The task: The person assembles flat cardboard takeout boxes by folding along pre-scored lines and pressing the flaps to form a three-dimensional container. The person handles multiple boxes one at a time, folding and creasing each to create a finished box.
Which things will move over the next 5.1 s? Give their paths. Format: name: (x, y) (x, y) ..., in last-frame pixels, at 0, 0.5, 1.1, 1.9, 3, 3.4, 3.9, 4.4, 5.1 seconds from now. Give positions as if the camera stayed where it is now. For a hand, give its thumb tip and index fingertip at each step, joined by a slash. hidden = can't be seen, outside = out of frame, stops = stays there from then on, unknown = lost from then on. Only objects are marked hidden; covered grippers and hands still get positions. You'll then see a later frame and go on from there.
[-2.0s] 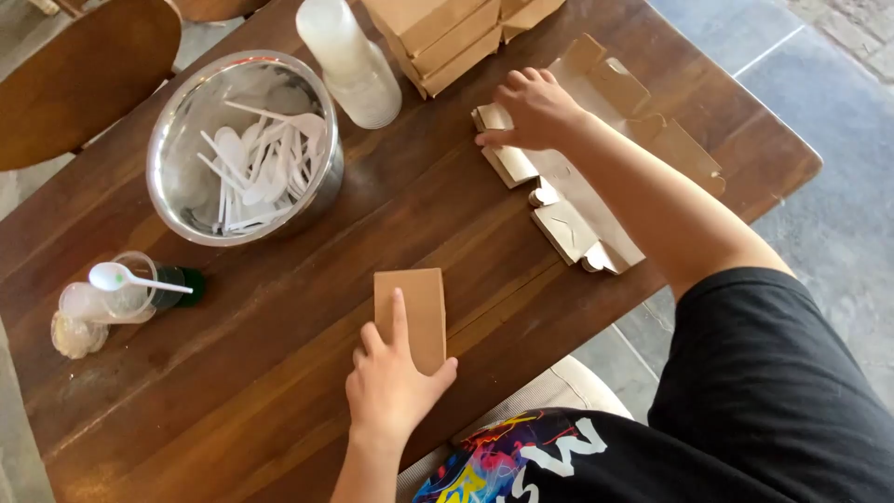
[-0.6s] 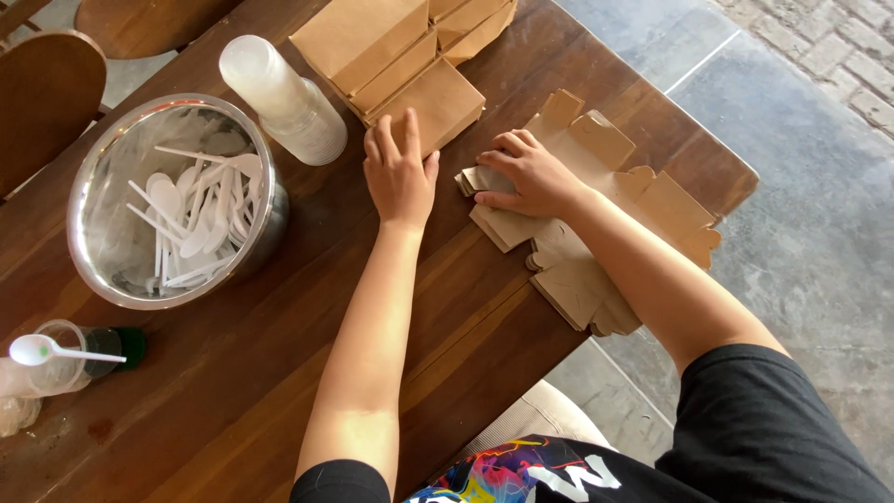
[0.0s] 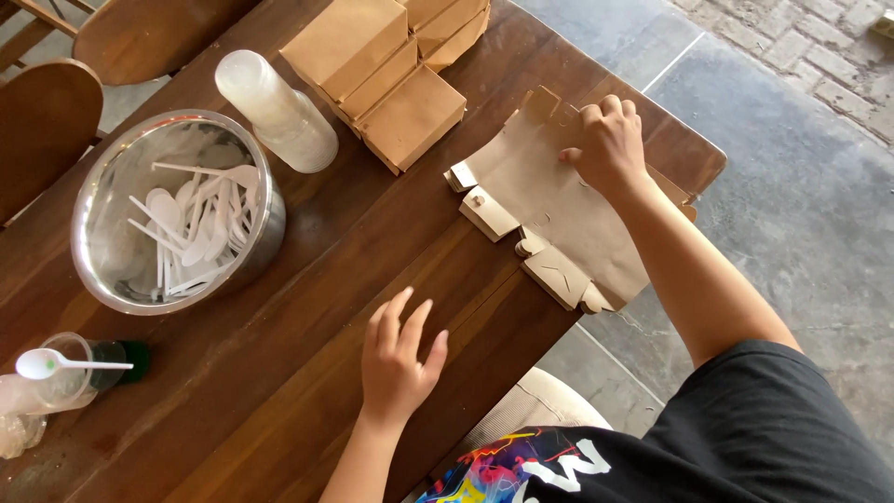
flat cardboard box blank: (570, 203) (558, 212) (312, 353) (225, 443) (253, 394) (244, 400) (245, 386) (233, 375) (224, 383)
left hand: (441, 330)/(429, 305) (392, 374)/(378, 349) (264, 454)/(288, 358) (229, 383)/(246, 378) (276, 424)/(240, 413) (326, 457)/(298, 442) (378, 463)/(339, 423) (352, 419)/(345, 408) (358, 413)/(329, 395)
right hand: (563, 157)/(587, 126) (590, 118)/(596, 106) (423, 163)/(434, 163) (341, 281)/(343, 282) (348, 282)/(363, 257) (416, 355)/(415, 326) (393, 447)/(368, 401) (372, 397)/(375, 394) (373, 394)/(345, 366)

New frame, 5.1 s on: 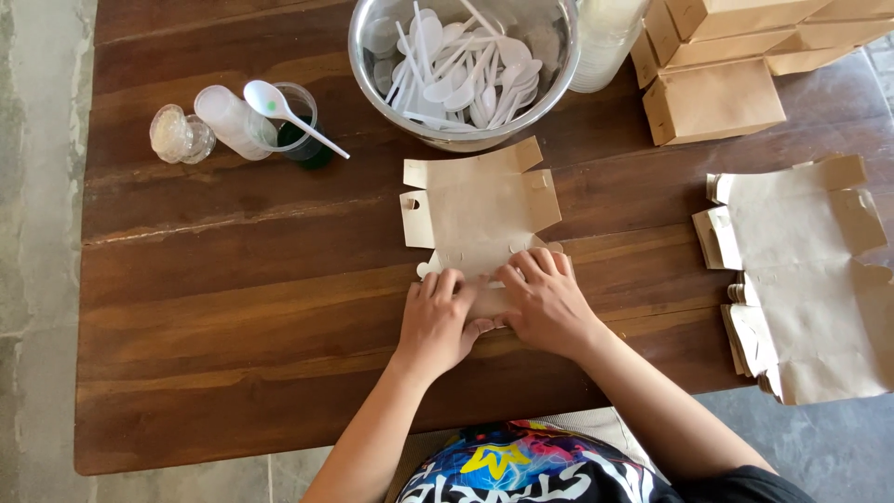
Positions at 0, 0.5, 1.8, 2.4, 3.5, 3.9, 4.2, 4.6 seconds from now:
left hand: (490, 329)/(473, 296) (469, 329)/(469, 282) stops
right hand: (505, 321)/(504, 282) (496, 335)/(500, 276) (480, 327)/(489, 278) (479, 328)/(484, 283) (506, 328)/(517, 273) (532, 317)/(549, 273) (482, 331)/(497, 277) (532, 318)/(557, 270)

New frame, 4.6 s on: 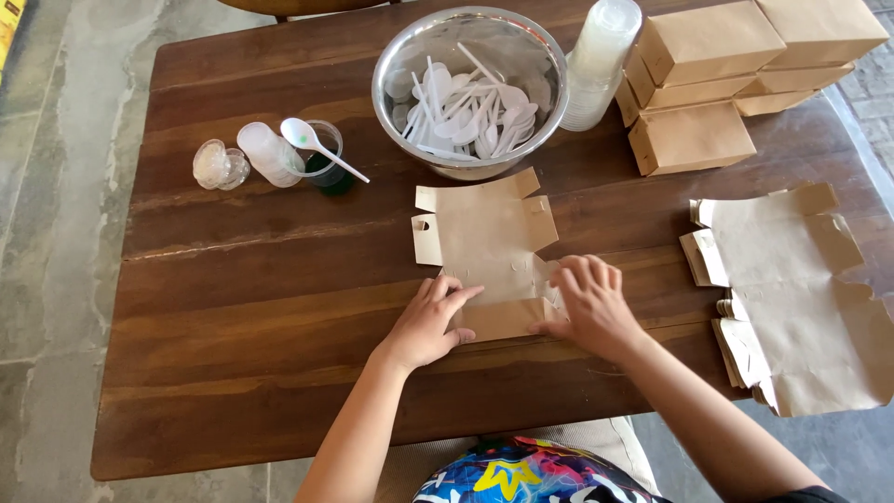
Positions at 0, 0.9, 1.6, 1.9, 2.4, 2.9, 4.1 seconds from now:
flat cardboard box blank: (485, 256) (488, 253) (491, 273) (497, 275) (490, 275) (484, 274) (480, 274)
left hand: (474, 342)/(476, 295) (477, 343)/(476, 292) (449, 346)/(470, 321) (464, 344)/(474, 333) (452, 306)/(423, 267) (463, 312)/(474, 307) (464, 332)/(473, 306)
right hand: (534, 331)/(556, 285) (544, 348)/(558, 281) (546, 330)/(547, 338) (540, 335)/(541, 298) (535, 300)/(551, 254) (524, 301)/(545, 256) (486, 325)/(483, 274)

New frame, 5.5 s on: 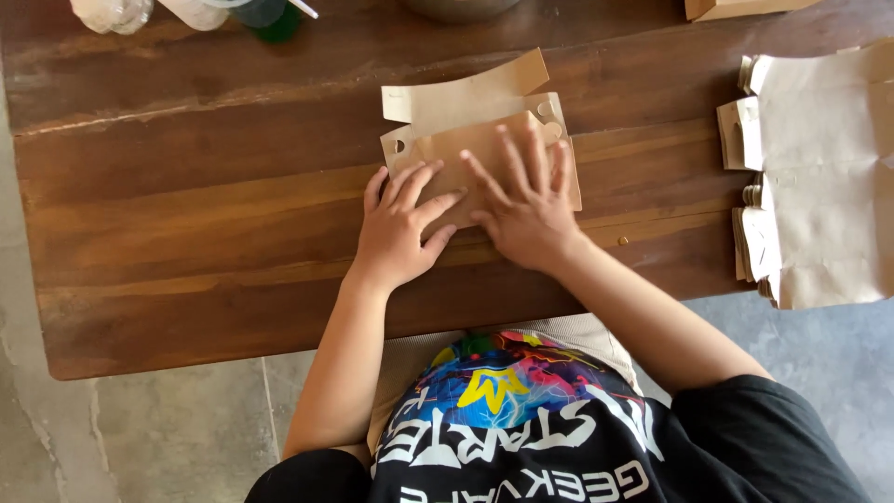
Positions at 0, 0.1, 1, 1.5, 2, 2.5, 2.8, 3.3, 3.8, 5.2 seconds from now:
flat cardboard box blank: (478, 147) (475, 148) (473, 150) (472, 151) (474, 149) (471, 150) (470, 158) (492, 208) (487, 190) (487, 226)
left hand: (453, 229)/(459, 198) (452, 228)/(462, 195) (454, 228)/(457, 199) (451, 228)/(460, 196) (451, 229)/(462, 196) (417, 209)/(403, 162) (348, 192)/(363, 148) (435, 148)/(381, 81) (421, 118)/(398, 55) (464, 301)/(457, 223)
right hand: (469, 217)/(464, 156) (500, 207)/(502, 145) (495, 209)/(492, 138) (535, 202)/(542, 136) (519, 207)/(516, 143) (500, 227)/(480, 97) (511, 223)/(505, 160) (514, 313)/(489, 288) (476, 337)/(469, 255) (470, 218)/(474, 162)

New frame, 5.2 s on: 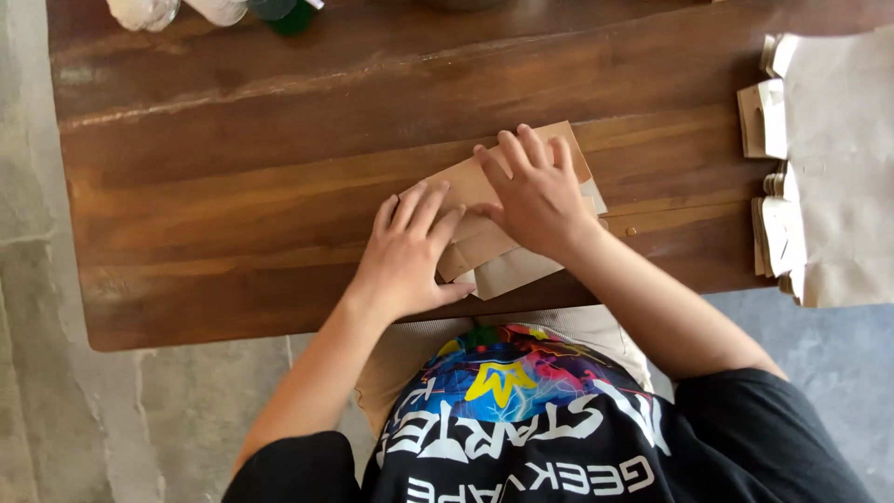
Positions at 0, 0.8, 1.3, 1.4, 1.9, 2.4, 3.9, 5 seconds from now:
left hand: (466, 290)/(460, 213) (476, 194)/(468, 152) (457, 189)/(446, 149) (462, 185)/(457, 145) (470, 186)/(439, 148) (467, 172)/(445, 148) (451, 177)/(465, 156) (436, 176)/(434, 150)
right hand: (477, 209)/(479, 152) (479, 173)/(479, 153) (517, 169)/(527, 141) (490, 170)/(488, 151) (550, 163)/(551, 142) (513, 160)/(517, 132) (485, 169)/(482, 144) (500, 156)/(541, 140)

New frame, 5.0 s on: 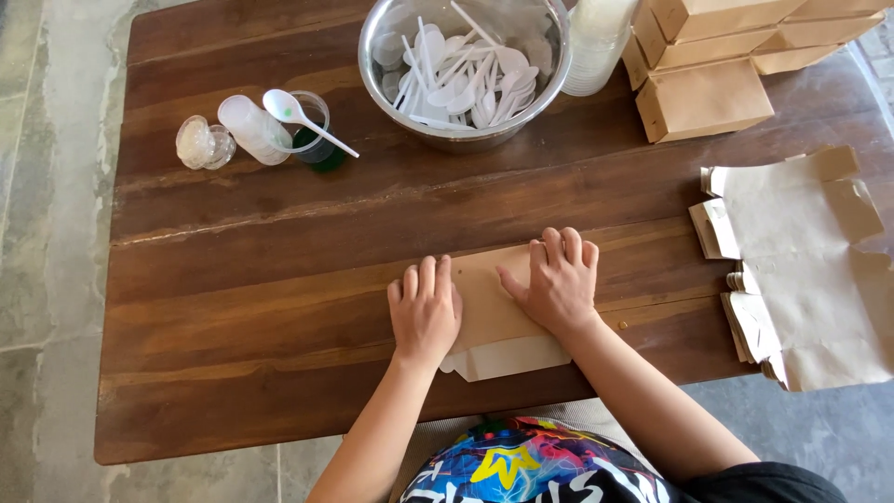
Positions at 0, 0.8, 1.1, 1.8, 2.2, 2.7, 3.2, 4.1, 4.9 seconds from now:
left hand: (448, 283)/(446, 261) (458, 286)/(448, 260) (465, 286)/(470, 258) (468, 290)/(475, 259) (452, 293)/(441, 262) (463, 296)/(454, 262) (476, 298)/(469, 262) (465, 295)/(442, 265) (456, 295)/(473, 264)
right hand: (503, 265)/(536, 251) (501, 265)/(535, 243) (481, 285)/(483, 255) (489, 285)/(491, 254) (528, 277)/(547, 245) (521, 286)/(531, 252) (498, 284)/(500, 252) (526, 278)/(541, 248) (496, 290)/(489, 258)

